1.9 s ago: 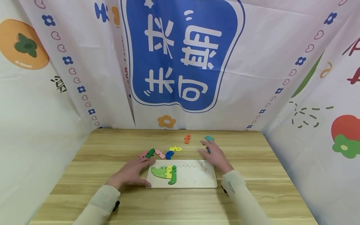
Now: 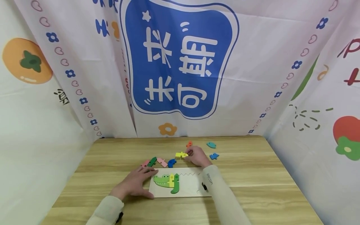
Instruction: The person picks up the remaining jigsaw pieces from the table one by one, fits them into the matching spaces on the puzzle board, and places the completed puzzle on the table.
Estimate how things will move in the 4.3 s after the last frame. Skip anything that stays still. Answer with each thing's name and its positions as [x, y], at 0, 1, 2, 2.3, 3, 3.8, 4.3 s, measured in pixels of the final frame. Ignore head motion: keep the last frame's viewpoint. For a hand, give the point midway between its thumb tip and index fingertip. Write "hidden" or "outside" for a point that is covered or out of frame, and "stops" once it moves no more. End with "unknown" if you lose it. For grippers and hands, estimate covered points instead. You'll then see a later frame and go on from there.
yellow puzzle piece: [182, 155] [191, 153] [195, 152] [195, 152] [195, 155] [187, 168] [183, 177]
right hand: [180, 156] [187, 147] [191, 149] [191, 149] [191, 151] [182, 164] [177, 174]

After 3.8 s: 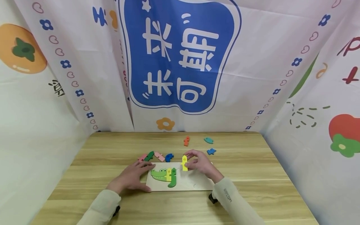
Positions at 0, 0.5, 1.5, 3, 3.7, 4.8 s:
yellow puzzle piece: [184, 163] [180, 172] [178, 174] stops
right hand: [180, 159] [175, 169] [173, 172] [173, 173] [174, 170] [182, 140]

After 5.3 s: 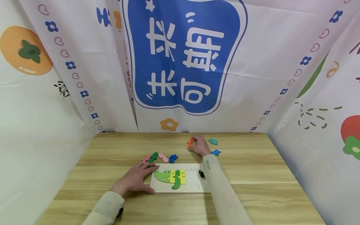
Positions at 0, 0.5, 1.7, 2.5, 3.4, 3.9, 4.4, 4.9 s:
orange puzzle piece: [191, 142] [192, 143] [191, 144] [193, 160] [191, 173] [187, 176] stops
right hand: [185, 143] [186, 143] [185, 144] [186, 159] [184, 173] [180, 176] stops

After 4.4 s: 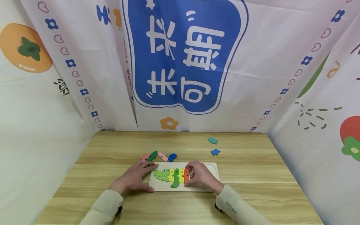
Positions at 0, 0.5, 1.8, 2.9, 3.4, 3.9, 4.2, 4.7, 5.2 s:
left hand: [152, 176] [152, 176] [152, 176] [152, 176] [152, 177] [149, 162] [148, 157] [156, 156] [160, 156]
right hand: [180, 177] [180, 177] [180, 176] [200, 175] stops

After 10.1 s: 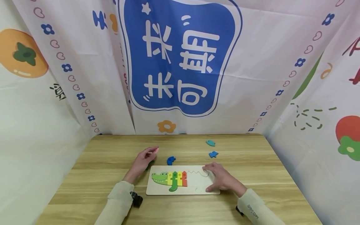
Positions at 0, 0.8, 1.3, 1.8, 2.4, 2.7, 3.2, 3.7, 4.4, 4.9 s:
light pink puzzle piece: [155, 151] [155, 156] [152, 157] [155, 157] [155, 159] [158, 159] [158, 160] [161, 161] [165, 162] [175, 169]
left hand: [152, 150] [153, 155] [153, 155] [154, 154] [153, 155] [154, 157] [155, 158] [159, 160] [163, 162] [174, 169]

